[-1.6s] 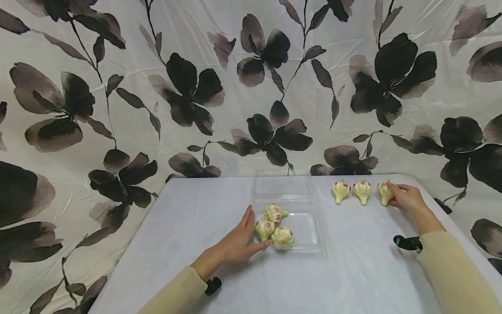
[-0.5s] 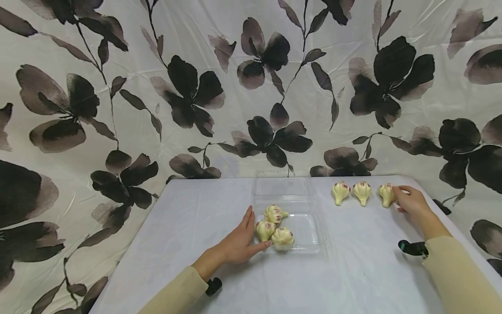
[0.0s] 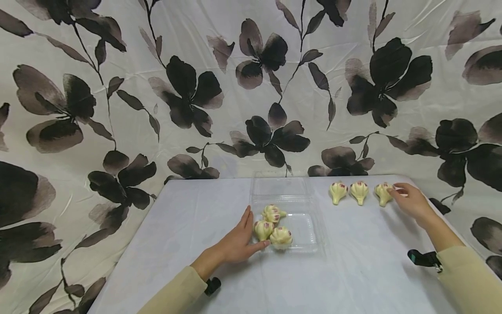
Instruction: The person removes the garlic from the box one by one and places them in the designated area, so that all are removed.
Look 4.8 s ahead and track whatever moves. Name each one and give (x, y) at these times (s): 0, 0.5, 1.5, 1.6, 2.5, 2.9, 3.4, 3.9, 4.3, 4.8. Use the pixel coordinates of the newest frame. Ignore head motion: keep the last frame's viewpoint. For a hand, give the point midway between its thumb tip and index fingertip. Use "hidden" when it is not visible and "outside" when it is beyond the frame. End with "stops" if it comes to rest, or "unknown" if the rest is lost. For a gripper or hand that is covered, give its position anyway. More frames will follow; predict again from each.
garlic bulb with purple streaks: (281, 238) (281, 238) (281, 238) (281, 238) (281, 238) (278, 238) (279, 237) (280, 235) (283, 230) (295, 219)
right hand: (384, 186) (351, 188) (303, 215) (300, 217) (272, 234) (270, 234) (268, 232) (271, 232) (275, 227) (287, 217)

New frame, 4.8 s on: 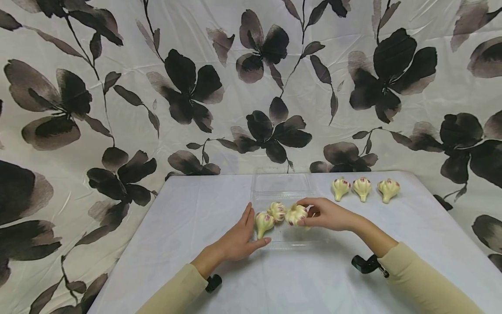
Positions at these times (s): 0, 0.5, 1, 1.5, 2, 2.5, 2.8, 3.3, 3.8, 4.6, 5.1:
garlic bulb with purple streaks: (296, 215) (314, 208) (327, 206) (339, 208) stops
right hand: (289, 214) (305, 205) (318, 203) (330, 201) (334, 204) (333, 205) (335, 204) (344, 204) (332, 204) (296, 212) (281, 212)

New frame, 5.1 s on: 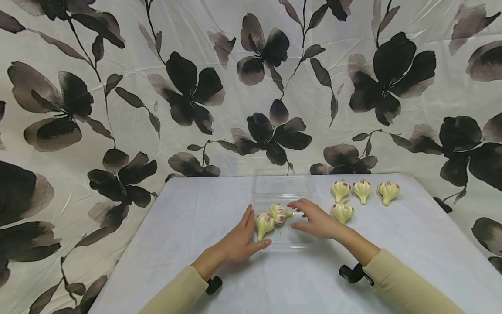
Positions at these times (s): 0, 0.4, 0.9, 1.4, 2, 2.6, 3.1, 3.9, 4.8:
garlic bulb with purple streaks: (278, 214) (278, 214) (280, 215) (284, 216) (295, 213) (313, 206) (341, 198) (370, 207) (368, 213)
right hand: (282, 214) (272, 212) (270, 212) (273, 214) (283, 208) (305, 199) (335, 192) (365, 197) (365, 205)

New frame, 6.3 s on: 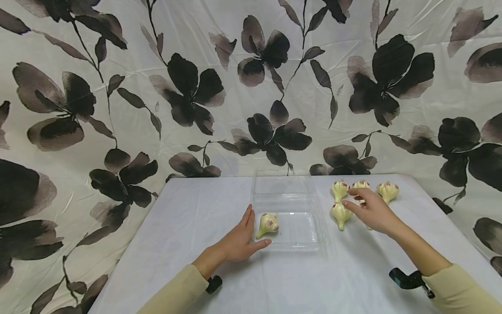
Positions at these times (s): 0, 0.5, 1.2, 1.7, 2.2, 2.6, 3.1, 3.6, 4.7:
garlic bulb with purple streaks: (268, 224) (268, 224) (268, 224) (268, 224) (264, 224) (265, 224) (270, 220) (283, 214) (331, 207)
right hand: (336, 196) (310, 207) (282, 219) (267, 223) (258, 220) (255, 217) (262, 213) (275, 208) (321, 202)

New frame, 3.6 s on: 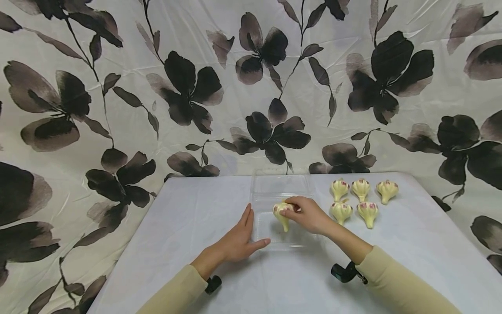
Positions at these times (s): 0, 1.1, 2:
garlic bulb with purple streaks: (282, 214) (330, 206) (388, 199)
right hand: (274, 207) (320, 201) (379, 191)

